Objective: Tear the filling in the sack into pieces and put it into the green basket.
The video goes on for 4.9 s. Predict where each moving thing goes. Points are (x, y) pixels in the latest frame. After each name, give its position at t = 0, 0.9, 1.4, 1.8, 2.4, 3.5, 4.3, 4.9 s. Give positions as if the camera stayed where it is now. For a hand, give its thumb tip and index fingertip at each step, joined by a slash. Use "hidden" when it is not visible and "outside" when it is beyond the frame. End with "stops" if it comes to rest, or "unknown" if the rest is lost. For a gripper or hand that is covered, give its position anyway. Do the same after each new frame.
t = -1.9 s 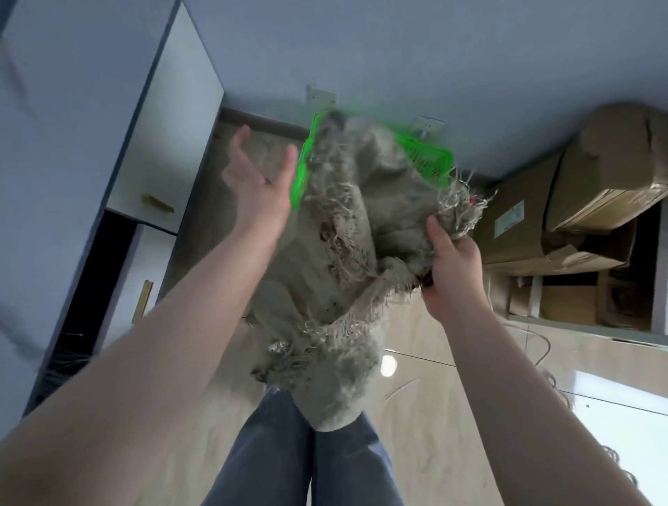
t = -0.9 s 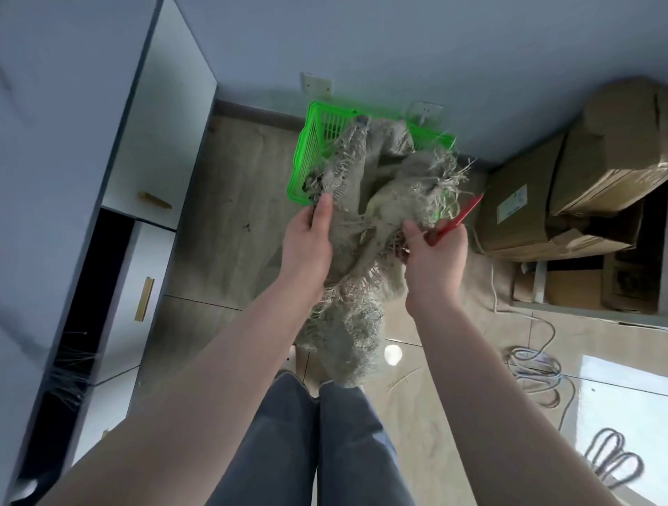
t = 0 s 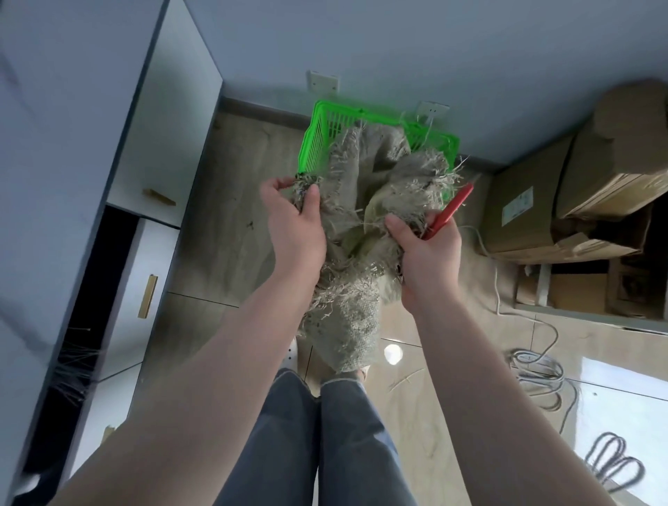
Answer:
frayed grey-green woven sack: (357, 248) (362, 262) (355, 262) (349, 258) (353, 268) (373, 271) (360, 265) (343, 250)
red utility knife: (438, 223) (459, 214) (370, 278) (368, 250) (382, 242) (400, 222) (415, 208) (462, 240)
left hand: (310, 186)/(292, 176) (357, 216)/(347, 225) (344, 210)/(341, 219) (347, 211)/(342, 221) (354, 211)/(361, 234) (381, 216)/(383, 237) (346, 212)/(357, 229) (297, 174)/(306, 161)
right hand: (380, 215)/(412, 222) (439, 195)/(435, 214) (369, 273)/(358, 294) (370, 247)/(358, 267) (383, 224)/(366, 243) (406, 209)/(387, 226) (386, 197)/(393, 218) (401, 221)/(442, 242)

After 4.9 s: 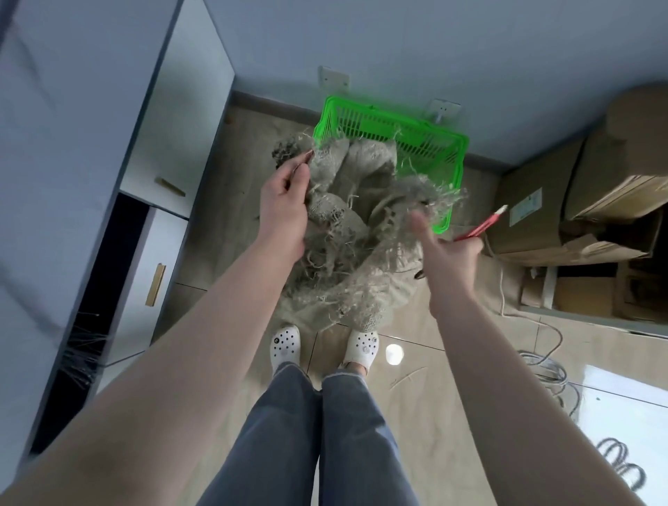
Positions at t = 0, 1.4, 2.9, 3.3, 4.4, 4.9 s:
frayed grey-green woven sack: (353, 240) (366, 239) (371, 256) (358, 258) (360, 255) (358, 251)
red utility knife: (472, 234) (426, 235) (474, 251) (439, 242) (482, 172) (442, 252)
left hand: (310, 163)/(320, 150) (369, 243)/(379, 254) (348, 249)/(346, 212) (357, 219)/(337, 216) (345, 241)/(347, 245) (323, 205)/(330, 198)
right hand: (412, 213)/(451, 236) (374, 234)/(406, 239) (434, 242)/(459, 246) (385, 244)/(423, 245) (468, 144)/(474, 167) (394, 253)/(412, 250)

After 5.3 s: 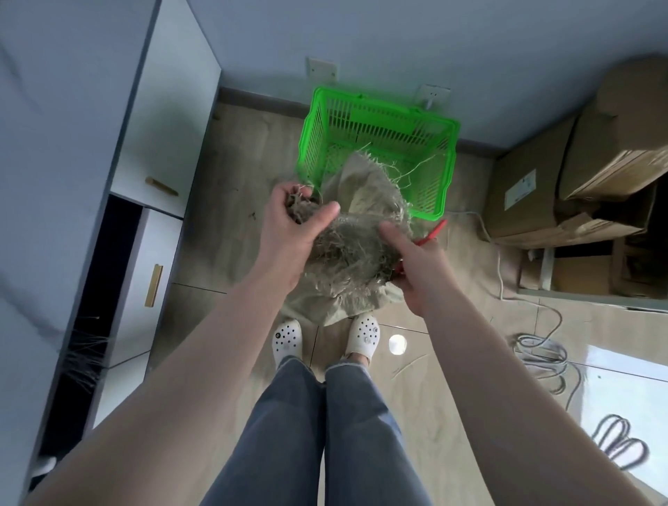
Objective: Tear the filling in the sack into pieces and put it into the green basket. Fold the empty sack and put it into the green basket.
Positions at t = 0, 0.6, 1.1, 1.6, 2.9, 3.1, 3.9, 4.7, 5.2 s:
frayed grey-green woven sack: (350, 245) (343, 241) (345, 232) (342, 246) (375, 166) (391, 156) (430, 152) (402, 131) (392, 133)
red utility knife: (427, 238) (435, 227) (410, 192) (390, 224) (475, 144) (485, 130) (514, 82) (473, 126) (464, 121)
left hand: (341, 205)/(315, 193) (321, 225)/(303, 213) (366, 235)/(345, 176) (328, 221)/(318, 197) (369, 171)/(368, 177) (405, 124)/(405, 135) (407, 117)/(406, 95) (377, 80)/(336, 64) (355, 132)/(303, 124)
right hand: (373, 227)/(383, 234) (383, 225)/(412, 222) (350, 207)/(373, 201) (384, 210)/(375, 221) (430, 136)/(441, 127) (382, 222)/(407, 166) (470, 78)/(478, 91) (450, 133)/(451, 139) (445, 134)/(447, 140)

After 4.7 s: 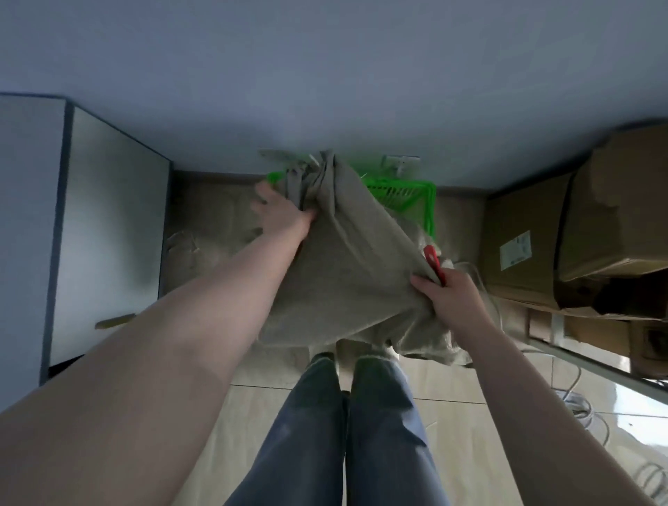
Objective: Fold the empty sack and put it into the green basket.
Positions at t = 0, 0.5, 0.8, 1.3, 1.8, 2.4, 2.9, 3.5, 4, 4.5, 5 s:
frayed grey-green woven sack: (355, 271) (345, 269) (341, 273) (370, 329) (355, 313) (354, 306) (353, 301) (351, 285) (348, 300) (345, 301) (338, 297)
red utility knife: (436, 267) (425, 261) (430, 258) (431, 275) (406, 259) (378, 234) (422, 270) (436, 237) (397, 243) (360, 249) (358, 238)
left hand: (320, 207)/(271, 191) (305, 263)/(249, 253) (290, 280)/(245, 281) (282, 277)/(259, 267) (342, 265)/(315, 252) (349, 243)/(339, 256) (315, 236)/(305, 245) (296, 246)/(265, 241) (290, 258)/(286, 242) (327, 275)/(329, 259) (315, 249)/(319, 244)
right hand: (410, 279)/(412, 280) (403, 281)/(408, 283) (407, 274)/(412, 275) (421, 298)/(438, 289) (376, 265)/(393, 278) (355, 255)/(356, 248) (393, 287)/(415, 279) (440, 240)/(442, 243) (382, 248)/(396, 265) (354, 270)/(347, 263) (350, 255)/(350, 259)

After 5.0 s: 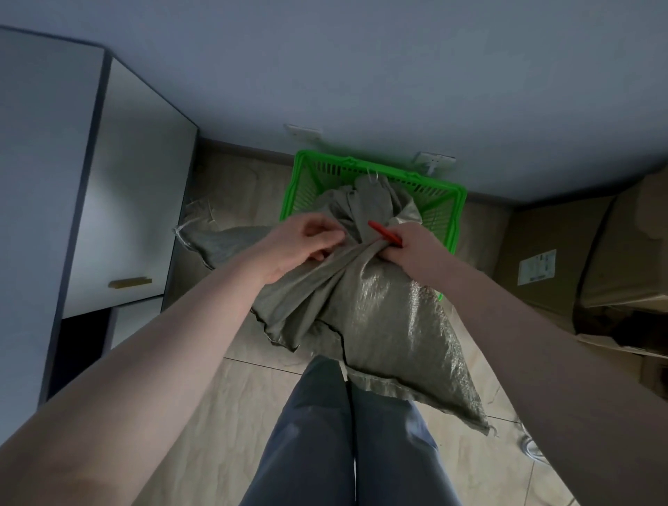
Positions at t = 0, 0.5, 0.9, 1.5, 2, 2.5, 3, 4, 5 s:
frayed grey-green woven sack: (360, 292) (361, 295) (356, 312) (361, 298) (375, 313) (359, 313) (379, 326) (379, 330) (361, 275)
red utility knife: (388, 235) (417, 238) (415, 231) (433, 242) (404, 250) (381, 262) (434, 252) (423, 265) (422, 255)
left hand: (343, 240)/(348, 235) (280, 256)/(255, 276) (280, 238)/(254, 250) (342, 236)/(301, 236) (364, 302)/(384, 290) (325, 201)/(330, 227) (358, 279)/(350, 276) (368, 271)/(370, 248) (342, 244)/(326, 227)
right hand: (377, 251)/(378, 255) (400, 259)/(392, 257) (401, 258)/(393, 251) (403, 259)/(390, 254) (377, 260)/(397, 274) (352, 297)/(363, 296) (397, 275)/(407, 276) (386, 295)/(394, 299) (397, 268)/(432, 261)

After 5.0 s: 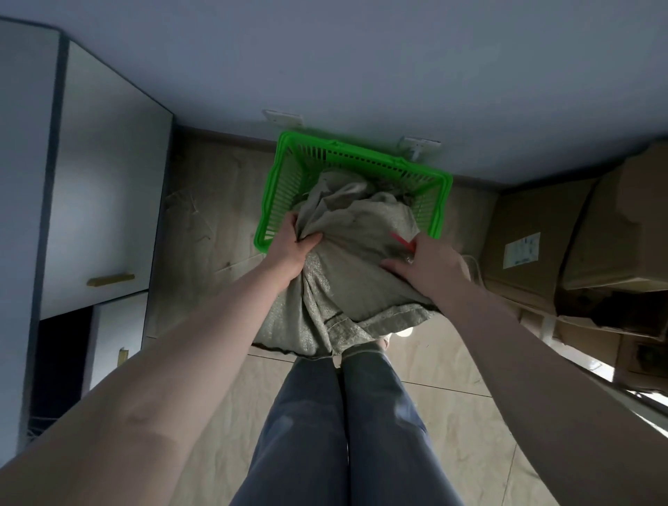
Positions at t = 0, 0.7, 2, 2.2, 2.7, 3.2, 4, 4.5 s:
frayed grey-green woven sack: (344, 266) (355, 264) (348, 262) (353, 262) (349, 256) (354, 261) (367, 262) (348, 281)
red utility knife: (405, 244) (432, 206) (421, 210) (398, 200) (415, 195) (389, 200) (397, 199) (422, 201)
left hand: (324, 235)/(308, 218) (333, 214)/(277, 194) (357, 221)/(303, 187) (350, 235)/(311, 188) (306, 244)/(304, 213) (338, 223)/(342, 217) (348, 262)/(343, 219) (300, 257)/(300, 266)
right hand: (379, 258)/(415, 250) (394, 227)/(387, 237) (372, 217)/(394, 204) (357, 208)/(366, 223) (368, 210)/(377, 214) (363, 213)/(376, 223) (386, 214)/(404, 215) (401, 217)/(437, 218)

